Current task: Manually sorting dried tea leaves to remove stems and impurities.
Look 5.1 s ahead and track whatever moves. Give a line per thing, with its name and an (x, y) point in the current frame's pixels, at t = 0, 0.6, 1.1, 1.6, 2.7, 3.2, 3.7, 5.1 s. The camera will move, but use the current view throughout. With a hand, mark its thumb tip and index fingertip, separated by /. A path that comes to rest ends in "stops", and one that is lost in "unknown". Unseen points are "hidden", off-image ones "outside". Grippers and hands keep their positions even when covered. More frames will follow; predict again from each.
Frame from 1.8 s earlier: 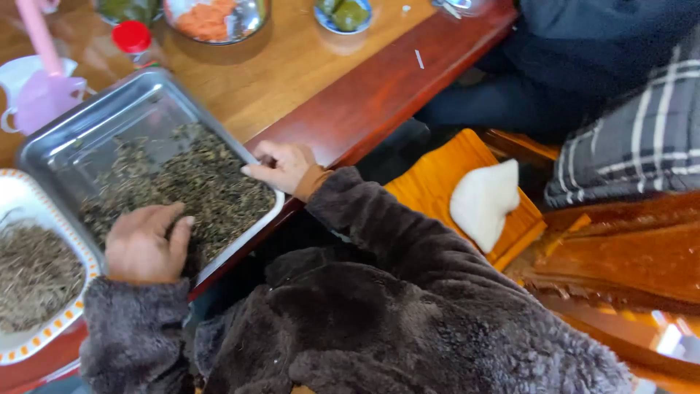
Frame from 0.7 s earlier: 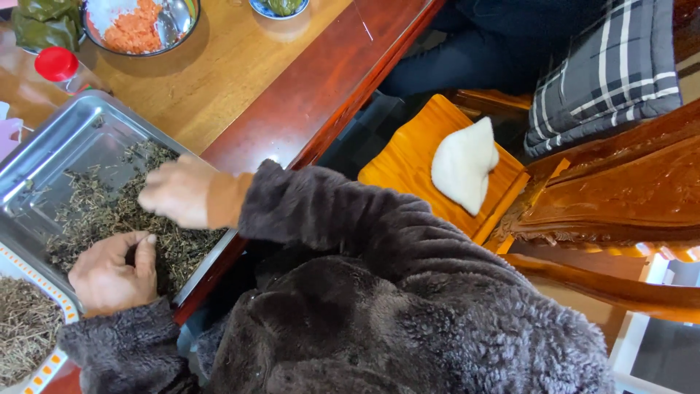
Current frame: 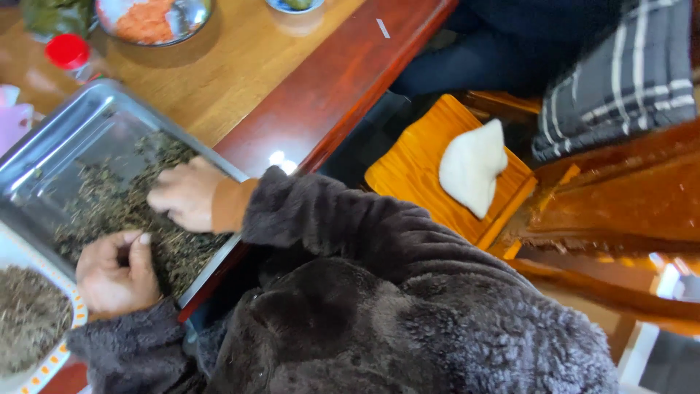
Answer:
left hand: (140, 234)/(140, 234) (111, 249)/(106, 254) (80, 253)/(76, 244) (87, 253)/(85, 242) (84, 247)/(88, 252) (72, 260)/(69, 248) (110, 238)/(106, 232) (76, 261)/(63, 261)
right hand: (169, 212)/(166, 211) (157, 207)/(156, 201) (160, 237)/(162, 238) (157, 220)/(160, 219) (162, 202)/(162, 213) (161, 207)/(162, 218) (142, 213)/(144, 218) (162, 210)/(160, 220)

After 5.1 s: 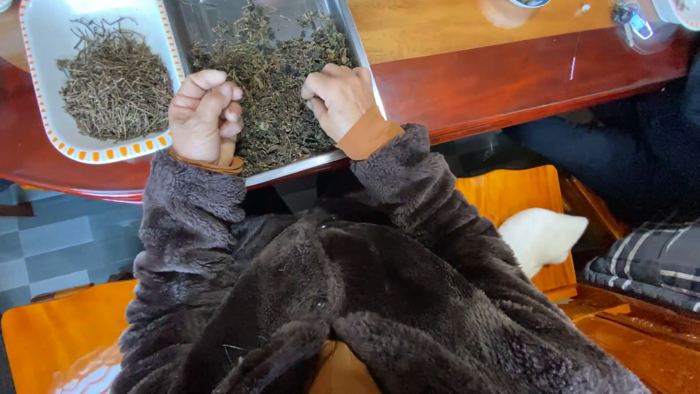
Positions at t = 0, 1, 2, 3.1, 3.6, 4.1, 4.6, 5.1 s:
left hand: (227, 86)/(221, 78) (255, 96)/(259, 95) (258, 97)/(262, 93) (282, 143)/(280, 144) (289, 104)/(280, 86) (240, 74)/(240, 87) (225, 81)/(223, 93) (249, 94)/(242, 86)
right hand: (314, 95)/(309, 102) (311, 87)/(309, 91) (290, 130)/(294, 122) (310, 97)/(311, 102) (295, 96)/(297, 104) (280, 133)/(297, 136) (287, 113)/(292, 122) (300, 95)/(295, 94)

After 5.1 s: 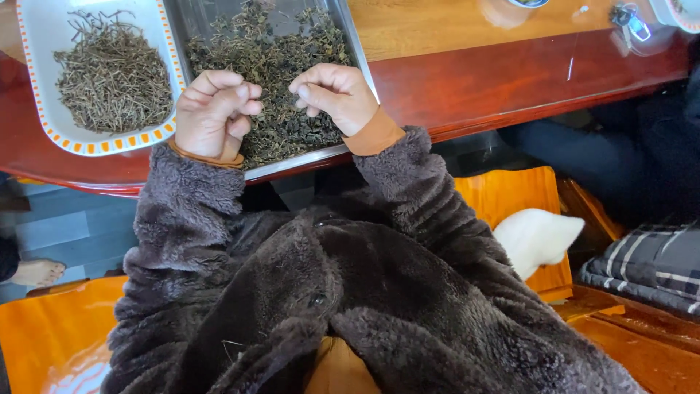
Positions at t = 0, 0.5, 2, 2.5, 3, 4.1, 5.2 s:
left hand: (247, 87)/(239, 80) (283, 102)/(276, 94) (194, 72)/(194, 86) (189, 83)/(183, 75) (266, 104)/(271, 97) (102, 54)/(73, 26) (268, 105)/(267, 84)
right hand: (298, 89)/(293, 88) (287, 87)/(279, 87) (272, 90)/(271, 93) (287, 78)/(290, 91) (283, 86)/(280, 85) (283, 93)/(279, 83) (290, 86)/(285, 91)

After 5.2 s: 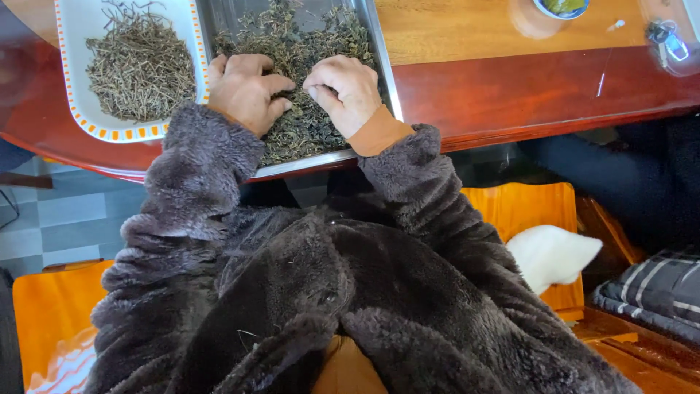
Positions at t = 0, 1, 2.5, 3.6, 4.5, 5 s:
left hand: (289, 105)/(291, 84) (273, 82)/(276, 65) (274, 110)/(272, 112) (250, 96)/(259, 68) (252, 99)/(253, 79) (256, 97)/(258, 86)
right hand: (313, 88)/(308, 92) (326, 73)/(325, 73) (300, 96)/(296, 103) (321, 74)/(313, 69) (302, 84)/(302, 89) (312, 83)/(309, 91)

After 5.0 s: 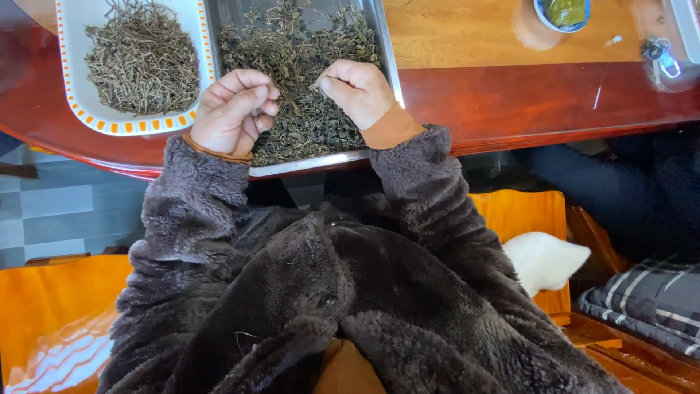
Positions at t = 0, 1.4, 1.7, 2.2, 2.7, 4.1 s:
left hand: (266, 92)/(268, 82) (246, 88)/(237, 92) (241, 89)/(233, 95) (242, 84)/(237, 93) (241, 84)/(236, 89) (242, 88)/(251, 74)
right hand: (323, 81)/(318, 89) (341, 76)/(340, 72) (320, 90)/(318, 98) (313, 125)/(322, 126) (308, 127)/(317, 119) (317, 125)/(306, 121)

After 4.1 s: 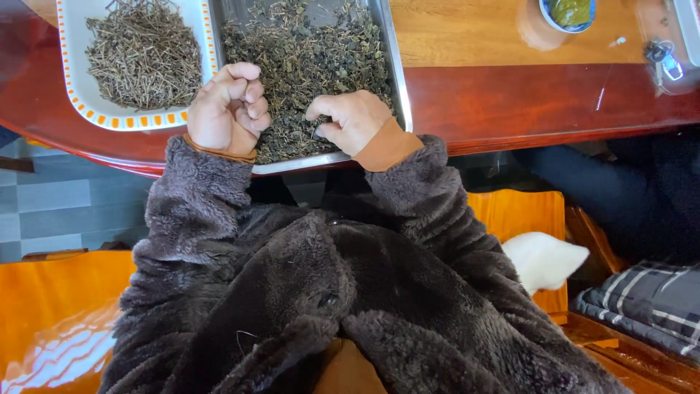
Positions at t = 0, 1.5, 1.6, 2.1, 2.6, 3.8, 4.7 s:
left hand: (244, 84)/(253, 71) (311, 139)/(314, 134) (307, 140)/(311, 135) (302, 117)/(299, 127) (293, 101)/(296, 100) (302, 102)/(295, 89) (295, 115)/(303, 98)
right hand: (319, 123)/(308, 118) (350, 79)/(352, 86) (355, 80)/(361, 83) (358, 88)/(372, 82) (351, 83)/(333, 88) (337, 86)/(334, 66) (326, 107)/(315, 90)

